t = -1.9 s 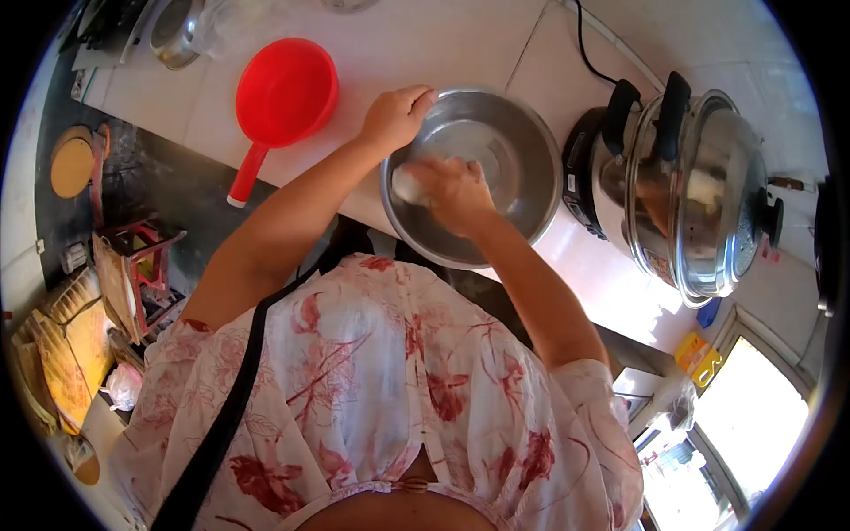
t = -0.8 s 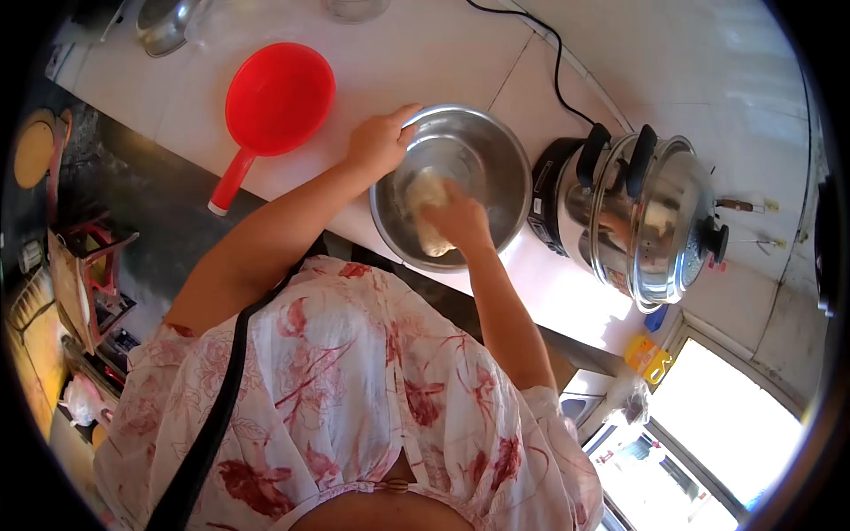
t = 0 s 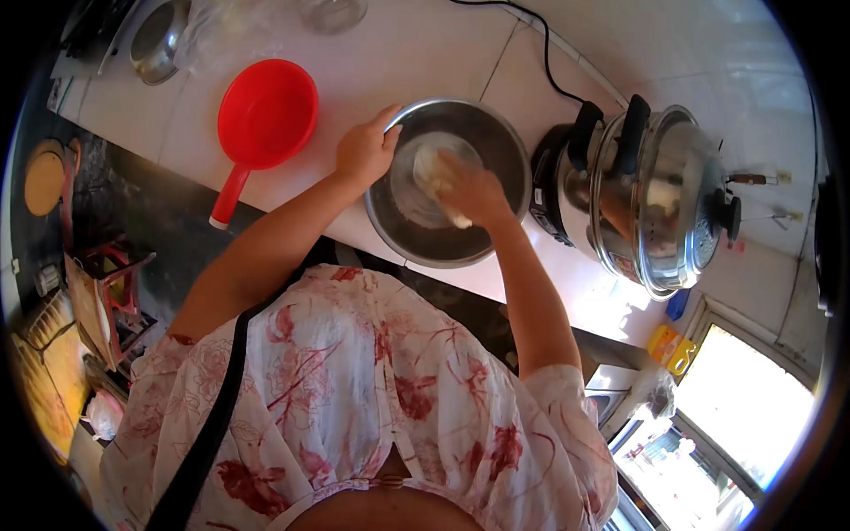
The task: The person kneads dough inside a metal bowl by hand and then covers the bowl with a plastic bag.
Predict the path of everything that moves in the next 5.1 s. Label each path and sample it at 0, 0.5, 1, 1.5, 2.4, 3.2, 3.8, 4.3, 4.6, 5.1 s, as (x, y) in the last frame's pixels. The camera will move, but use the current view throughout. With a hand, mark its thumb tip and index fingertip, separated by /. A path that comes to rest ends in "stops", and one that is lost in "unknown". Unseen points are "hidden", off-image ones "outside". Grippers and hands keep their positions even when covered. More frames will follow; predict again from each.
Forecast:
white dough lump: (438, 182) (469, 163) (440, 160) (443, 160) (427, 210) (403, 210) (411, 207) (442, 201) (435, 215) (401, 215)
large steel mixing bowl: (448, 183) (447, 181) (448, 188) (448, 193) (447, 200) (446, 200) (447, 191) (446, 203) (446, 203) (431, 208)
left hand: (398, 127)/(398, 107) (394, 127)/(391, 107) (402, 131)/(399, 111) (407, 135)/(407, 116) (407, 141)/(408, 120) (406, 141)/(406, 121) (408, 143)/(406, 124) (405, 141)/(407, 121) (405, 141)/(404, 121) (393, 148)/(396, 127)
right hand: (439, 196)/(436, 158) (464, 186)/(484, 148) (457, 173)/(445, 145) (454, 172)/(458, 138) (430, 225)/(446, 190) (391, 221)/(403, 187) (388, 214)/(401, 192) (437, 164)/(448, 159) (427, 182)/(443, 171) (398, 162)/(422, 151)

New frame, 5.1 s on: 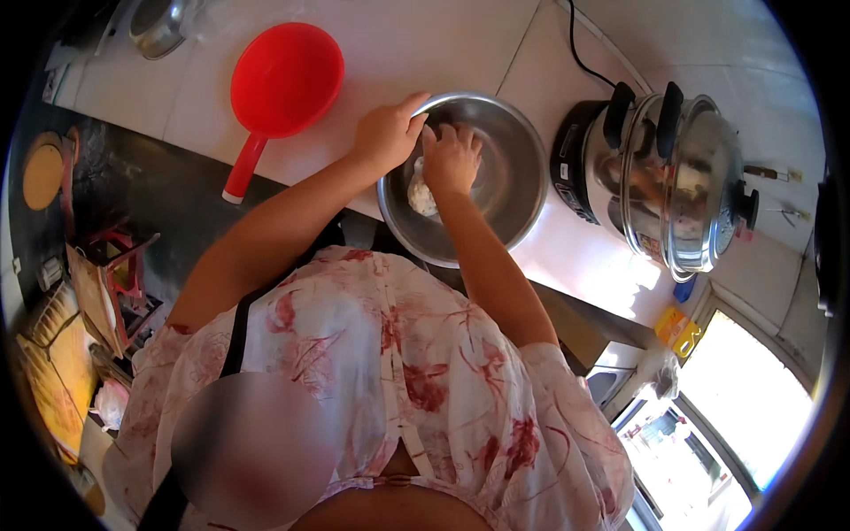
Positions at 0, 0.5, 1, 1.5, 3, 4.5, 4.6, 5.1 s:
white dough lump: (428, 186) (435, 179) (434, 188) (428, 174) (429, 193) (428, 198) (428, 195) (438, 172)
right hand: (426, 131)/(450, 121) (434, 127)/(440, 138) (447, 134)/(454, 145) (418, 166)/(422, 167) (426, 183)/(436, 187) (427, 193)/(437, 192) (426, 189)/(434, 189) (429, 130)/(437, 135)

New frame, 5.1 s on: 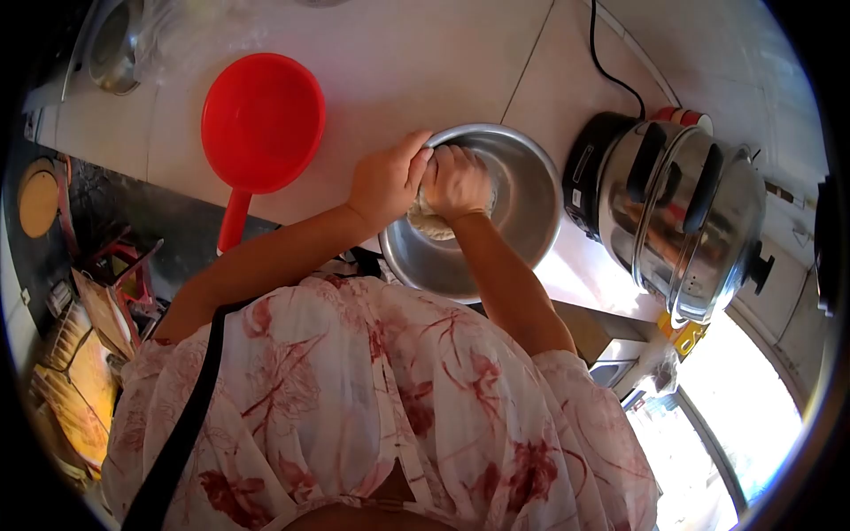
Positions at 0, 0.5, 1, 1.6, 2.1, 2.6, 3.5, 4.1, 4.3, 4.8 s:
white dough lump: (441, 208) (438, 213) (479, 165) (463, 177) (449, 207) (460, 222) (440, 228) (450, 216) (454, 222) (449, 216)
right hand: (430, 160)/(439, 165) (430, 204)/(440, 168) (462, 170)/(499, 145) (448, 198)/(465, 170) (456, 233)/(437, 198) (456, 244)/(462, 211) (441, 251)/(429, 225) (421, 194)/(434, 191) (419, 206)/(429, 206) (420, 187)/(428, 193)

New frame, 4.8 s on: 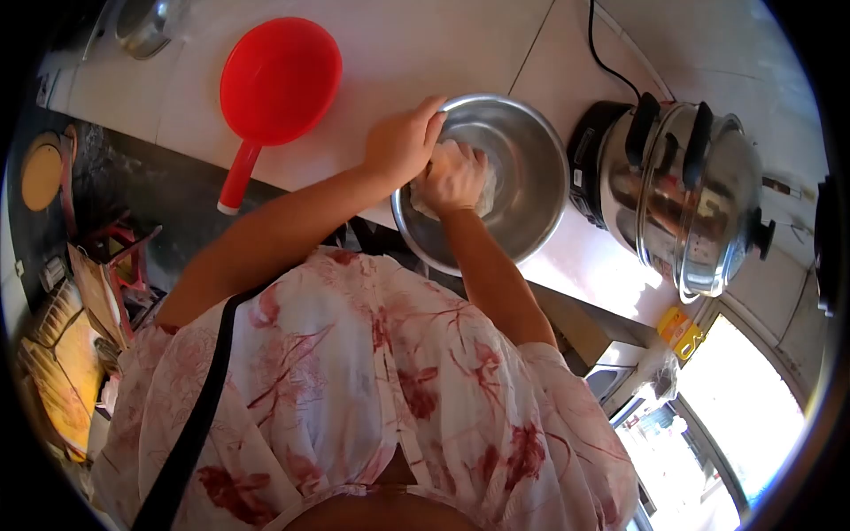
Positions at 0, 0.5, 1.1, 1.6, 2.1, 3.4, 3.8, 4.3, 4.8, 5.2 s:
white dough lump: (453, 186) (451, 184) (454, 182) (450, 207) (459, 190) (457, 189) (461, 187) (457, 185) (456, 208) (459, 190)
right hand: (426, 157)/(433, 163) (459, 155)/(476, 152) (464, 138)/(473, 148) (457, 165)/(473, 179) (442, 166)/(450, 169) (472, 142)/(478, 140) (452, 143)/(458, 152) (457, 134)/(461, 145) (446, 186)/(452, 191) (449, 159)/(455, 162)

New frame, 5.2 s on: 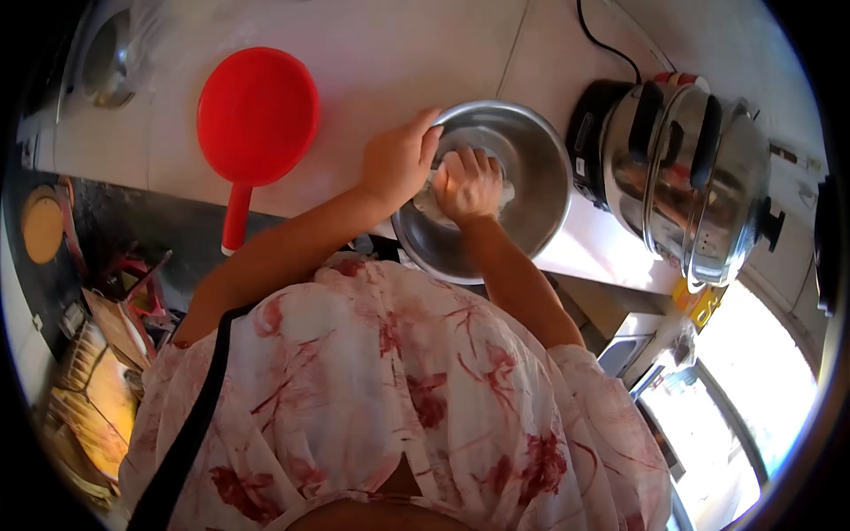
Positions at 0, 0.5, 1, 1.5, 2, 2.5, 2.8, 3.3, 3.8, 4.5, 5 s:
white dough lump: (458, 196) (461, 187) (454, 191) (462, 213) (461, 185) (462, 185) (458, 185) (460, 223) (464, 214) (474, 180) (467, 201)
right hand: (445, 166)/(451, 169) (445, 141)/(452, 149) (451, 138)/(464, 143) (437, 194)/(444, 171) (437, 165)/(448, 138) (443, 143)/(452, 151) (445, 134)/(453, 143) (446, 210)/(454, 197) (440, 212)/(443, 204) (452, 196)/(488, 174) (444, 149)/(460, 140)

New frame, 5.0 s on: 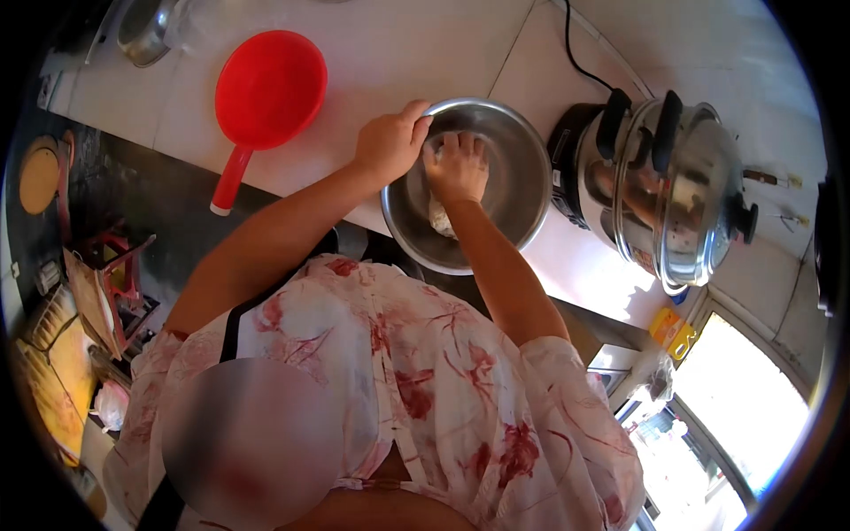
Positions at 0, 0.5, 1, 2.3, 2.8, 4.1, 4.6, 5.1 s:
white dough lump: (448, 199) (448, 193) (459, 226) (441, 194) (449, 211) (457, 215) (453, 208) (456, 199)
large steel mixing bowl: (466, 186) (465, 179) (466, 193) (466, 188) (467, 200) (467, 202) (469, 205) (471, 198)
left hand: (427, 121)/(424, 110) (430, 121)/(427, 108) (431, 124)/(427, 112) (432, 124)/(430, 111) (432, 131)/(429, 119) (437, 131)/(433, 117) (440, 138)/(439, 127) (441, 140)/(441, 128)
right hand: (431, 148)/(446, 143) (440, 135)/(448, 142) (445, 174)/(466, 186) (420, 137)/(424, 147) (433, 206)/(449, 196) (447, 175)/(463, 188) (448, 188)/(457, 193) (461, 150)/(466, 162)

